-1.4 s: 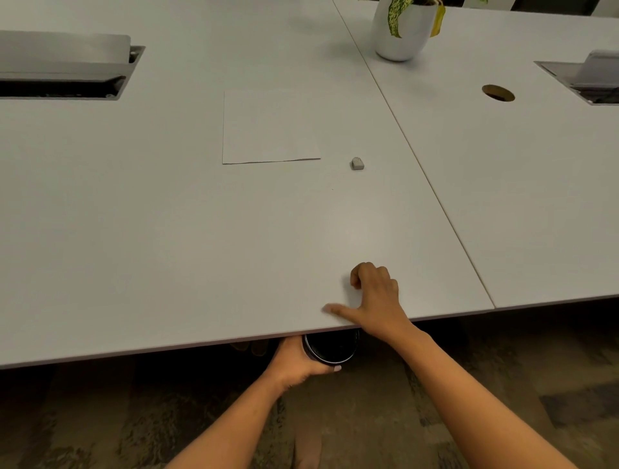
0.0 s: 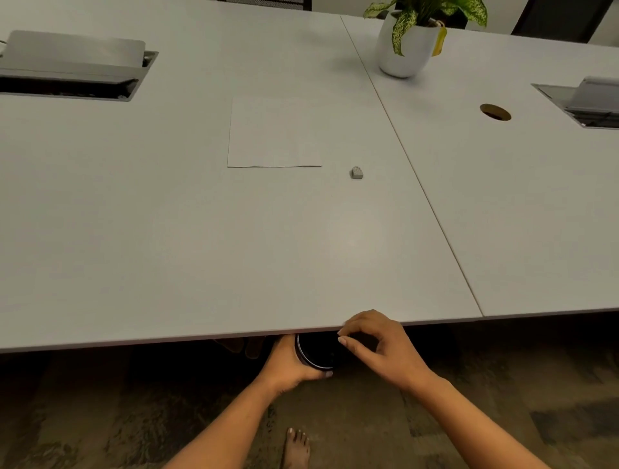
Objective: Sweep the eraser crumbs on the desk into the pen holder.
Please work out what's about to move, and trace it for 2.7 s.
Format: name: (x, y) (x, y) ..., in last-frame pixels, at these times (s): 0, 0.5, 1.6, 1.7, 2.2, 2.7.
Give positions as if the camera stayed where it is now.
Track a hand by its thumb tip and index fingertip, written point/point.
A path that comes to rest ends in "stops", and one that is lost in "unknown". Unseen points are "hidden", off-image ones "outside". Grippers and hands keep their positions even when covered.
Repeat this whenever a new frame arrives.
black mesh pen holder with white label: (317, 351) (331, 364) (382, 151) (387, 137) stops
left hand: (336, 379)/(321, 328) (344, 405)/(331, 326) (317, 155)/(300, 140) (314, 144)/(293, 137) (309, 156)/(289, 165) (311, 156)/(289, 160)
right hand: (339, 339)/(335, 334) (348, 364)/(344, 322) (365, 165)/(396, 132) (370, 152)/(401, 123) (372, 141)/(401, 120) (368, 149)/(398, 132)

